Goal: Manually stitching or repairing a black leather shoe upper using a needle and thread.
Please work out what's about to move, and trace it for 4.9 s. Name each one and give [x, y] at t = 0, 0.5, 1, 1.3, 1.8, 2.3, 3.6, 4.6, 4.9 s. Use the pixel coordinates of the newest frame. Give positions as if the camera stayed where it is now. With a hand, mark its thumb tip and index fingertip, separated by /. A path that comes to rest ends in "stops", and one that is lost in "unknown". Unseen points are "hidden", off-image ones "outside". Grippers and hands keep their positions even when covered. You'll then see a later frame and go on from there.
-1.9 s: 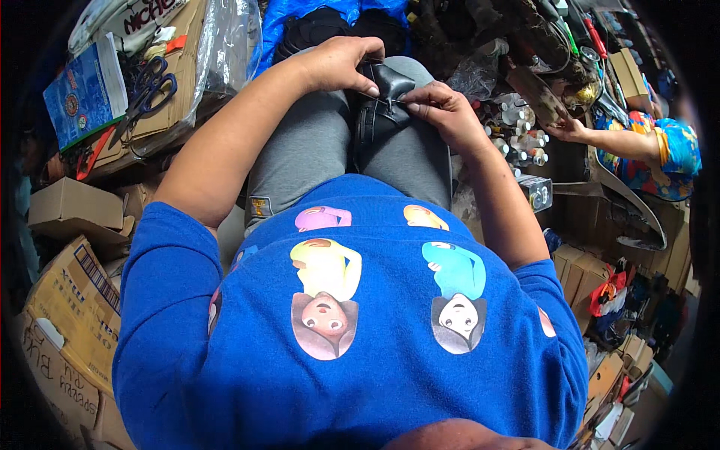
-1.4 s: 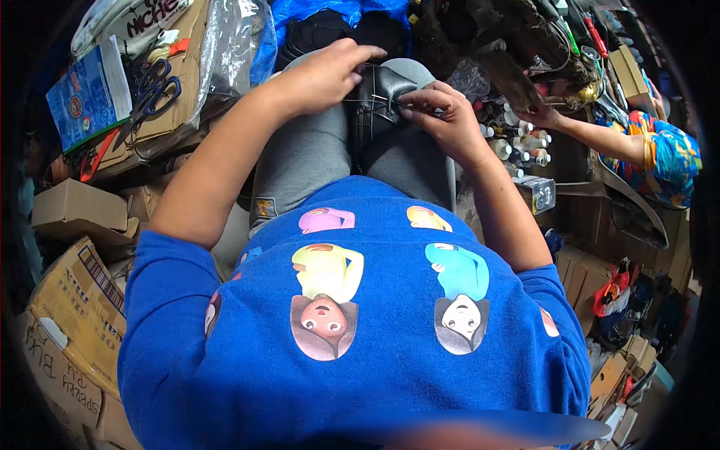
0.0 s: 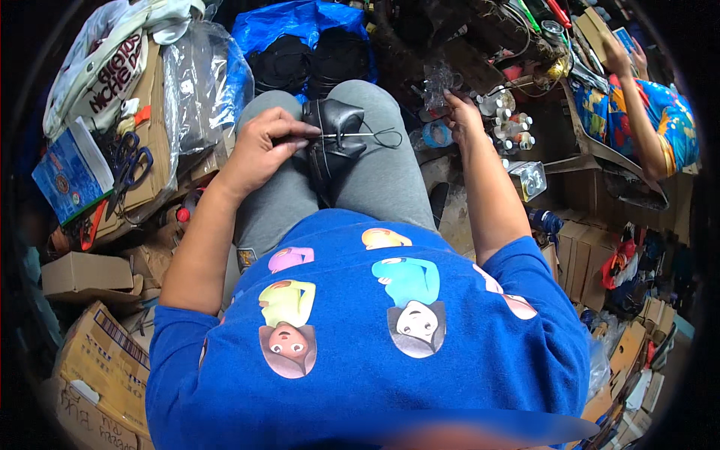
white cups in clear plastic sleeve: hidden hidden hidden hidden hidden hidden [341, 183] [220, 197] [99, 267]
worn brown board: [470, 67] [477, 73] [483, 79] [470, 67] [457, 40] hidden hidden hidden hidden
left hand: [296, 146]/[314, 132] [297, 141]/[313, 131] [297, 140]/[311, 129] [298, 141]/[311, 132] [298, 142]/[310, 132] [295, 141]/[309, 131] [276, 188]/[281, 113] [304, 198]/[179, 136] [136, 263]/[109, 240]
right hand: [440, 91]/[442, 92] [482, 75]/[481, 76] [486, 99]/[489, 96] [469, 81]/[473, 82] [445, 41]/[461, 40] [473, 34]/[465, 34] [347, 215]/[335, 119] [317, 228]/[283, 171] [321, 222]/[301, 206]

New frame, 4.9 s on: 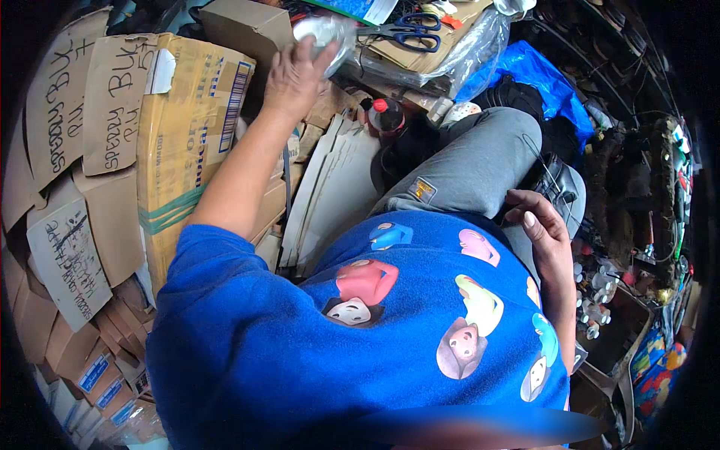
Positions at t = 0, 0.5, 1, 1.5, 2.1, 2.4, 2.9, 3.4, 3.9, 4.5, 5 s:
white cups in clear plastic sleeve: [324, 40] [323, 52] [323, 64] [322, 75] stops
steel stitching needle: hidden hidden [543, 172] [549, 183] [540, 179] [542, 184] [548, 182] [537, 189] hidden hidden [527, 163]
black thread: hidden [536, 149] [536, 149] hidden hidden hidden [553, 202] hidden hidden [541, 179] [541, 179]
left hand: [320, 83]/[333, 44] [314, 81]/[310, 77] [329, 77]/[328, 75] [537, 167]/[547, 167] [532, 174]/[543, 173] [537, 183]/[541, 179] [540, 175]/[540, 167] [526, 176]/[531, 176] [531, 173]/[537, 179] [527, 156]/[528, 148] [520, 161]/[513, 157]
right hand: [523, 219]/[510, 198] [537, 226]/[532, 212] [604, 237]/[602, 226] [557, 212]/[562, 199] [548, 207]/[555, 190] [545, 204]/[552, 190] [561, 210]/[564, 211] [558, 216]/[557, 210] [558, 210]/[556, 208] [557, 212]/[557, 207] [567, 206]/[574, 198]

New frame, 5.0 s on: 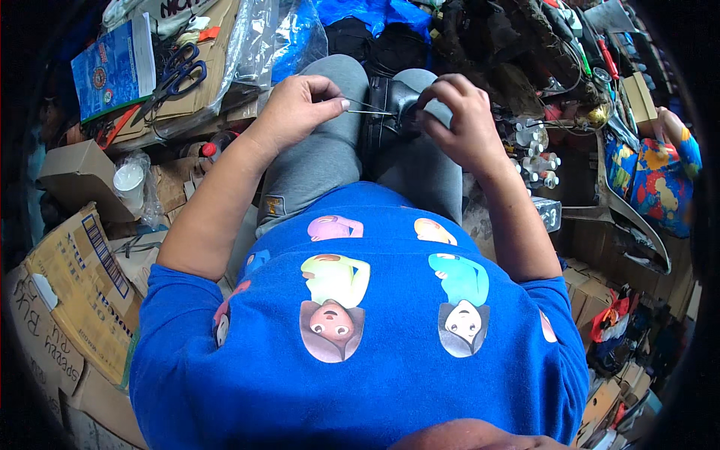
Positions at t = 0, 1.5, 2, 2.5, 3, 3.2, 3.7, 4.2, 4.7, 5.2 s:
black leather shoe upper: [390, 110] [399, 109] [398, 108] [393, 108] [392, 114] [391, 112] [395, 114] [400, 118] stops
steel stitching needle: [356, 102] hidden hidden hidden hidden [298, 78] hidden hidden hidden hidden
steel stitching needle: hidden [417, 117] [436, 118] [453, 119] [467, 120] [502, 103] [464, 98] [425, 96] [427, 123] [415, 123]
black thread: [369, 112] hidden hidden hidden [342, 107] [441, 105] [343, 104] hidden hidden hidden
left hand: [344, 108]/[338, 109] [385, 140]/[367, 125] [381, 126]/[373, 117] [369, 124]/[366, 117] [289, 108]/[299, 101] [292, 98]/[296, 83] [265, 53]/[272, 59] [389, 111]/[398, 83] [391, 108]/[395, 84] [387, 112]/[400, 88]
right hand: [424, 112]/[426, 99] [427, 125]/[426, 116] [431, 117]/[425, 112] [426, 119]/[420, 113] [484, 126]/[481, 120] [516, 103]/[508, 103] [490, 96]/[482, 100] [431, 114]/[431, 97] [440, 136]/[438, 125] [428, 130]/[423, 119]

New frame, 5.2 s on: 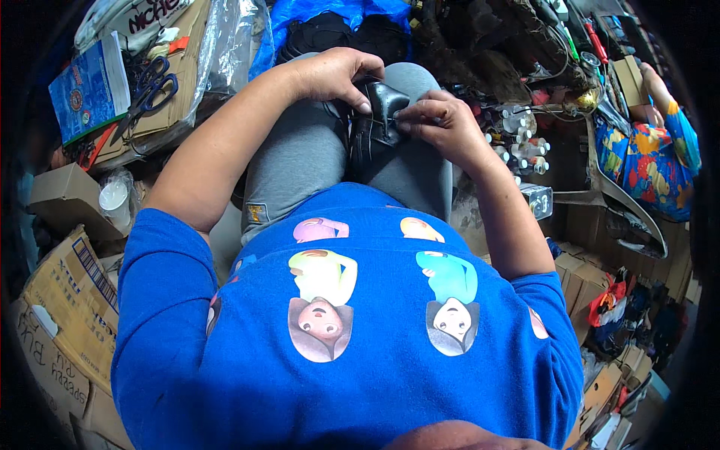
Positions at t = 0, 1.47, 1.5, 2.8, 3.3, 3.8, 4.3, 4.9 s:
steel stitching needle: hidden [365, 111] [365, 111] [382, 114] [386, 114] [385, 115] [422, 85] [467, 53]
steel stitching needle: [393, 120] [382, 114] [383, 114] [358, 112] hidden hidden hidden hidden
left hand: [364, 110]/[376, 84] [350, 109]/[358, 102] [350, 109]/[358, 102] [340, 117]/[350, 105] [329, 92]/[323, 89] [351, 109]/[353, 104] [330, 115]/[348, 111] [266, 48]/[274, 55]
right hand: [407, 126]/[402, 114] [421, 121]/[396, 109] [421, 120]/[396, 109] [390, 124]/[384, 103] [402, 118]/[403, 114] [396, 120]/[403, 120] [404, 114]/[398, 112] [472, 64]/[456, 66]

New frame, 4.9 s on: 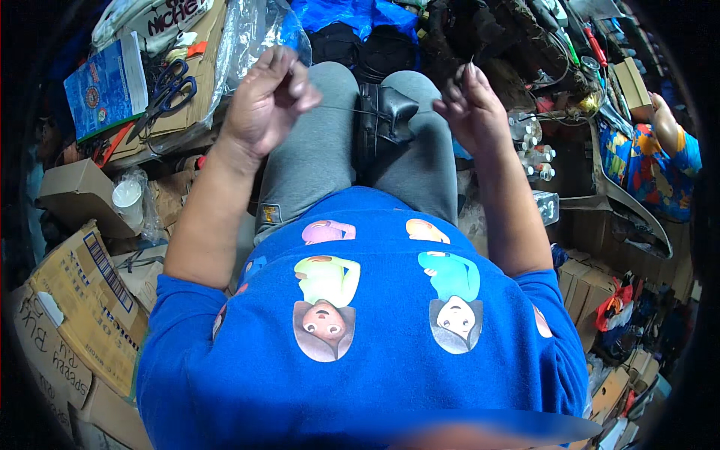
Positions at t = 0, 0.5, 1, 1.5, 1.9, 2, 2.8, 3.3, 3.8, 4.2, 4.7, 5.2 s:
black leather shoe upper: [385, 118] [385, 125] [393, 138] [392, 140] [391, 141] [390, 140] [388, 139] [385, 140] [387, 137] [388, 137] [386, 137] [379, 135]
steel stitching needle: [472, 61] [408, 100] [416, 152] [415, 137] [414, 139] [413, 137] [402, 134] [388, 136] [389, 137] [388, 136] [396, 136] [374, 129]
black thread: [343, 109] [371, 123] [396, 136] [417, 149] hidden hidden hidden hidden hidden hidden hidden hidden
left hand: [286, 54]/[293, 61] [373, 115]/[391, 91] [380, 130]/[386, 104] [383, 130]/[387, 103] [382, 129]/[388, 103] [381, 130]/[386, 104] [379, 129]/[385, 103] [379, 126]/[386, 101] [358, 135]/[370, 127] [353, 134]/[367, 130] [352, 141]/[366, 135] [368, 137]/[368, 127]
right hand: [477, 72]/[462, 74] [416, 123]/[423, 109] [436, 157]/[431, 145] [434, 147]/[426, 138] [431, 148]/[425, 138] [431, 150]/[423, 139] [414, 141]/[409, 133] [405, 145]/[406, 138] [431, 143]/[404, 132] [427, 142]/[403, 132] [416, 146]/[401, 132] [395, 136]/[392, 123]

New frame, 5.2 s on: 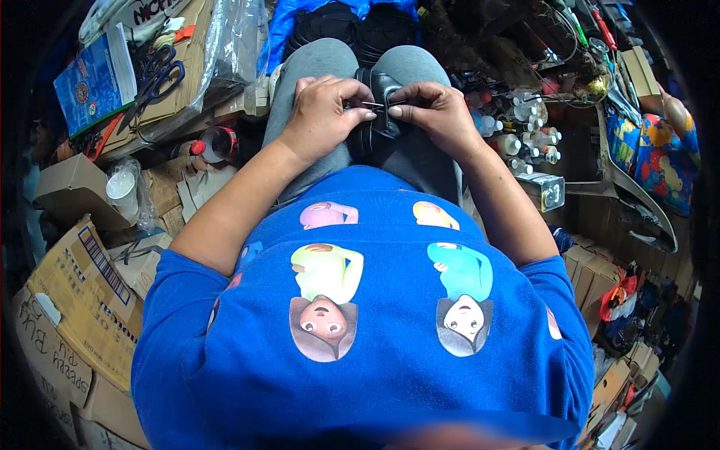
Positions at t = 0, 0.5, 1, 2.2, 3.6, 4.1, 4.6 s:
steel stitching needle: [385, 108] [398, 110] [466, 98] [406, 105] [396, 103] [385, 104] [398, 106]
black thread: hidden [375, 123] [327, 100] hidden hidden hidden hidden
left hand: [365, 114]/[364, 103] [355, 110]/[358, 103] [260, 99]/[261, 98] [375, 101]/[385, 71] [347, 90]/[371, 78] [349, 104]/[363, 96] [353, 109]/[365, 99]
right hand: [393, 113]/[391, 99] [414, 116]/[414, 109] [472, 97]/[472, 100] [426, 115]/[419, 105] [425, 120]/[406, 104] [424, 111]/[404, 100] [407, 114]/[396, 96]

